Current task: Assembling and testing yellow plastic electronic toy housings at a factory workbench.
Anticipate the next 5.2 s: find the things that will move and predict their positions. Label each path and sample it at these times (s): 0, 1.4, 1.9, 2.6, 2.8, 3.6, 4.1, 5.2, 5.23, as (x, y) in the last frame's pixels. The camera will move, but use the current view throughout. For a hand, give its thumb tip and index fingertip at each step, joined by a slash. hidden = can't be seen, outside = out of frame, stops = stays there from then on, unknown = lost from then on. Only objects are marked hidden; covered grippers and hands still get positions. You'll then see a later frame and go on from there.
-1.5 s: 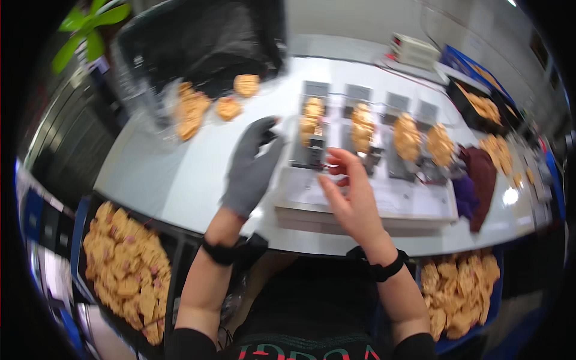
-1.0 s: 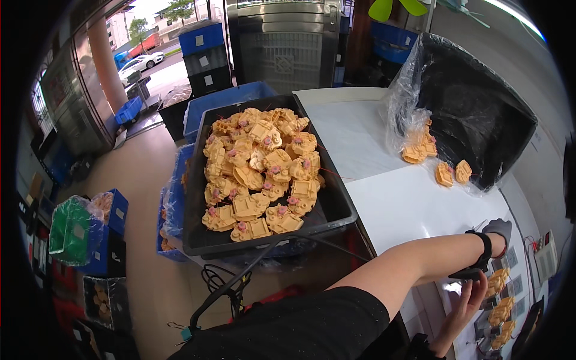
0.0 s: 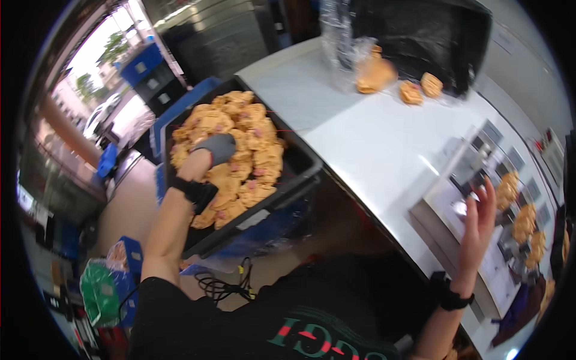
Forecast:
left hand: (232, 151)/(232, 149) (434, 194)/(448, 176) (417, 180)/(430, 166) (421, 181)/(432, 167) (420, 182)/(432, 167) (414, 192)/(427, 173) (428, 195)/(442, 176) (433, 194)/(446, 177) (433, 194)/(446, 177)
right hand: (472, 200)/(486, 179) (470, 243)/(473, 241) (470, 235)/(473, 237) (470, 239)/(474, 238) (471, 238)/(474, 238) (464, 248)/(472, 241) (468, 246)/(472, 243) stops

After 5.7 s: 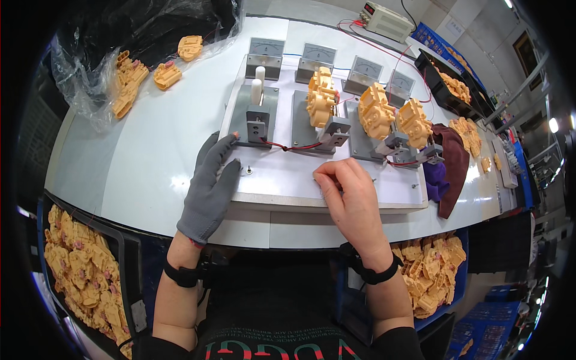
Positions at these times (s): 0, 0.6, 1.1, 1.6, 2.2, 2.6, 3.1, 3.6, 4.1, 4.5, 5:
left hand: (233, 167)/(235, 136) (234, 166)/(235, 137) (232, 166)/(233, 135) (301, 110)/(335, 96) (114, 117)/(109, 110) (89, 200)/(80, 181) (216, 145)/(215, 124) (225, 166)/(218, 135) (225, 165)/(218, 134) unknown
right hand: (321, 179)/(323, 176) (321, 177)/(323, 175) (323, 175)/(330, 166) (328, 161)/(332, 140) (353, 151)/(353, 130) (352, 157)/(357, 131) (370, 176)/(379, 156) (376, 186)/(377, 182) stops

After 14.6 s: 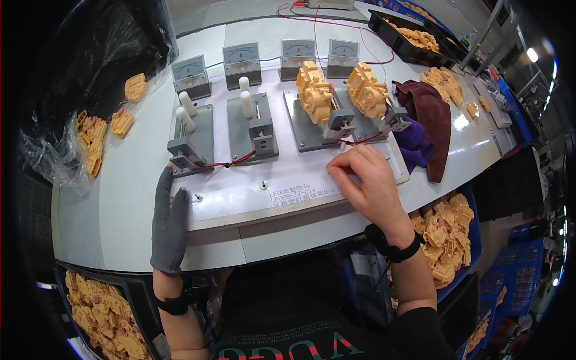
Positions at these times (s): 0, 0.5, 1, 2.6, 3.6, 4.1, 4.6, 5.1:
yellow plastic gearbox housing: (314, 93) (314, 93) (314, 93) (314, 93) (365, 187) (481, 225) hidden hidden
right hand: (334, 171)/(338, 169) (335, 169)/(339, 167) (334, 169)/(338, 167) (344, 157)/(352, 133) (345, 207)/(403, 154) (479, 229)/(486, 226) (441, 172)/(439, 166) (387, 162)/(386, 159)

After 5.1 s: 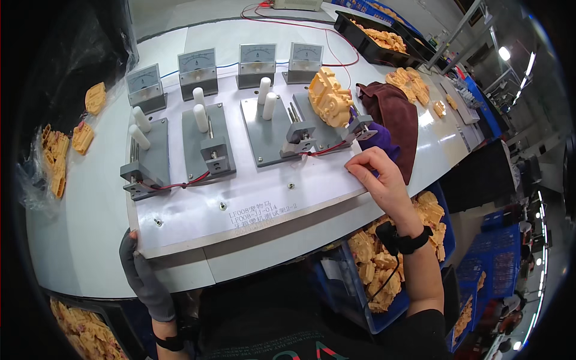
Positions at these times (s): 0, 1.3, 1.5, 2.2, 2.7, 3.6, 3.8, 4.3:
left hand: (134, 255)/(131, 233) (123, 248)/(120, 224) (121, 248)/(119, 224) (126, 247)/(122, 224) (128, 251)/(125, 227) (130, 252)/(127, 228) unknown

